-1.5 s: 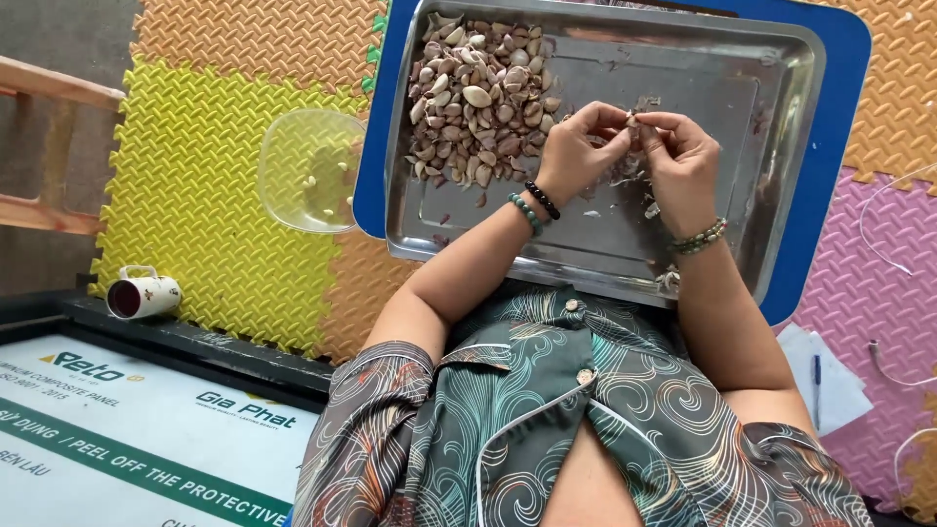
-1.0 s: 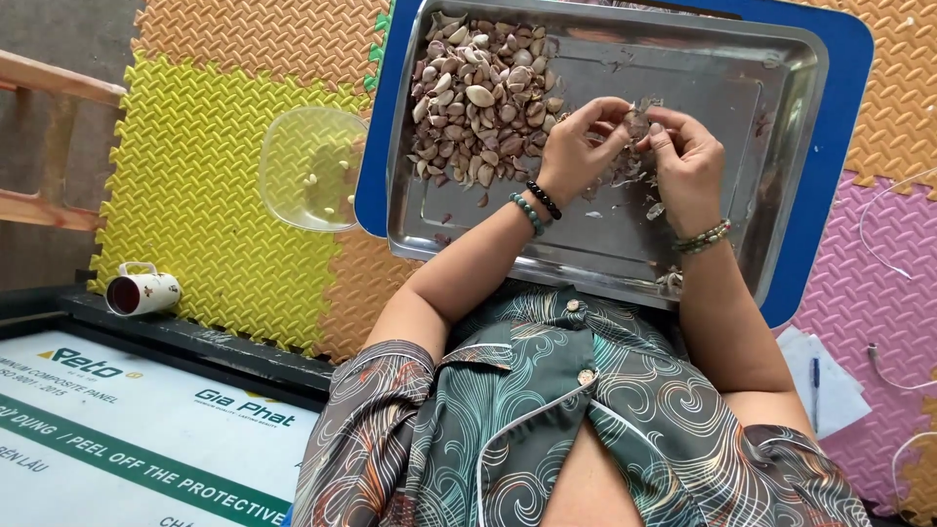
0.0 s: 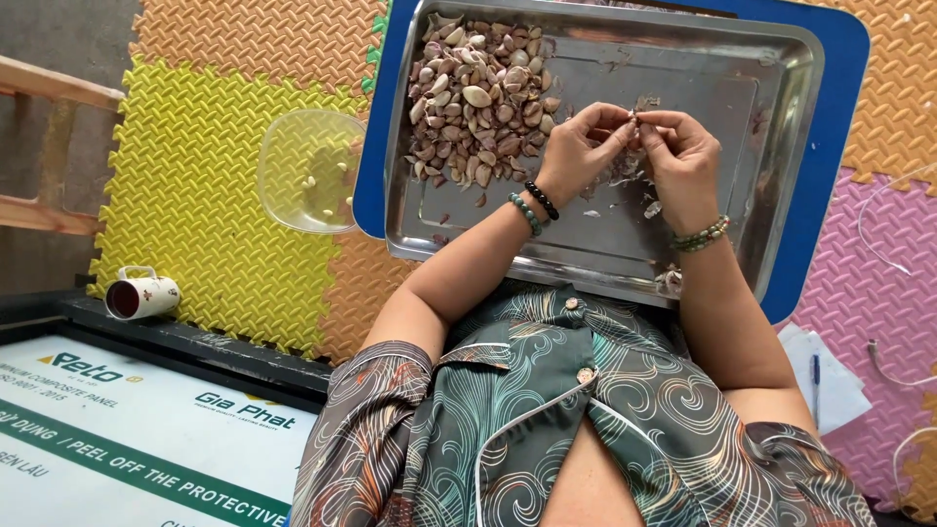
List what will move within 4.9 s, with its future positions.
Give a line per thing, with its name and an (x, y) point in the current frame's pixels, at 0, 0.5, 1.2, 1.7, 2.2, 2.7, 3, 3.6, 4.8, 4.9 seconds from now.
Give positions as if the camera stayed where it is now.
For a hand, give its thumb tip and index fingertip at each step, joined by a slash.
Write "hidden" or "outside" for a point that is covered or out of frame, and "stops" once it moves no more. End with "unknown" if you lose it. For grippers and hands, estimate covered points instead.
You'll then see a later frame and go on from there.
right hand: (645, 121)/(639, 116) (647, 124)/(644, 111) (650, 122)/(642, 115) (653, 119)/(646, 116) (652, 124)/(647, 119) (658, 124)/(652, 119) (688, 112)/(681, 98) (648, 127)/(643, 116) stops

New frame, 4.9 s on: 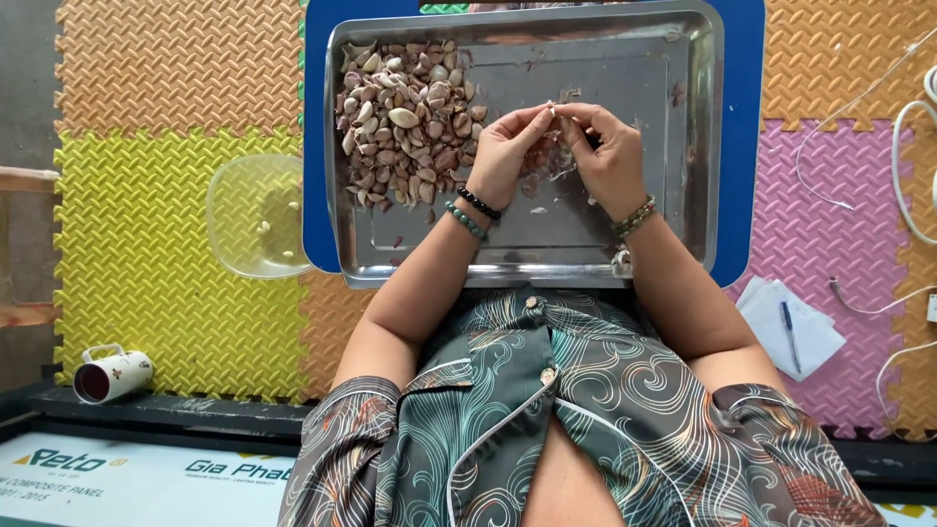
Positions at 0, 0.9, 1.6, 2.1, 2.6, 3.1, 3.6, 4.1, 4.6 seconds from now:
left hand: (548, 113)/(551, 108) (554, 122)/(559, 114) (559, 122)/(560, 114) (562, 129)/(557, 130) (555, 126)/(556, 114) (559, 123)/(551, 118) (565, 127)/(559, 120) (547, 115)/(547, 103) (546, 116)/(548, 101)
right hand: (565, 116)/(555, 107) (570, 118)/(561, 114) (572, 121)/(561, 111) (582, 113)/(572, 104) (566, 119)/(561, 114) (570, 115)/(563, 112) (596, 103)/(586, 97) (571, 117)/(581, 112) (571, 118)/(575, 116)

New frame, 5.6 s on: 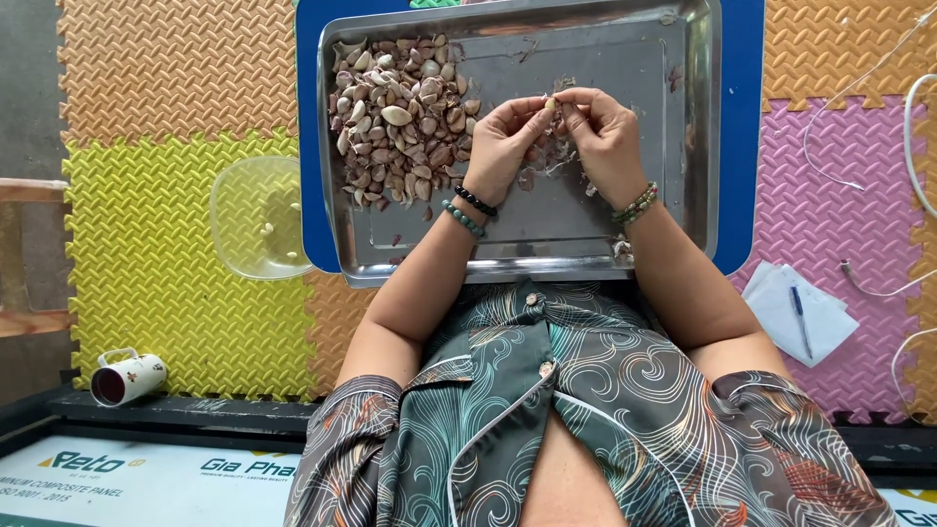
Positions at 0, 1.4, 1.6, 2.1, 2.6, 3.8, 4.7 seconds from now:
left hand: (549, 112)/(550, 107) (549, 113)/(555, 108) (548, 113)/(556, 108) (534, 104)/(540, 89) (540, 108)/(540, 95) stops
right hand: (562, 106)/(554, 99) (564, 103)/(559, 99) (567, 104)/(560, 99) (569, 103)/(574, 102) (556, 113)/(548, 103) stops

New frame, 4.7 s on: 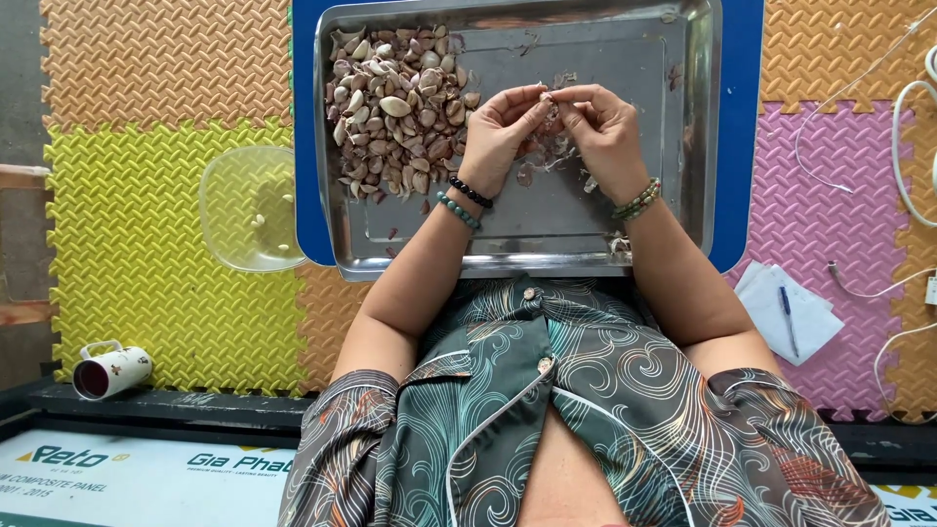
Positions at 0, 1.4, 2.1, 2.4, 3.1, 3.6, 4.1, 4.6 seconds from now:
small garlic clove: (546, 98) (552, 96) (301, 143) (216, 158) hidden hidden hidden hidden
left hand: (546, 105)/(545, 91) (549, 107)/(549, 97) (286, 85)/(276, 70) (220, 174)/(220, 160) (460, 141)/(460, 154) (459, 128)/(467, 125) (537, 94)/(540, 83) (537, 108)/(538, 92)
right hand: (558, 106)/(550, 98) (563, 100)/(558, 95) (567, 102)/(569, 97) (563, 105)/(550, 99) (566, 100)/(569, 88) (567, 97)/(564, 81) (558, 95)/(552, 80) (552, 106)/(544, 94)

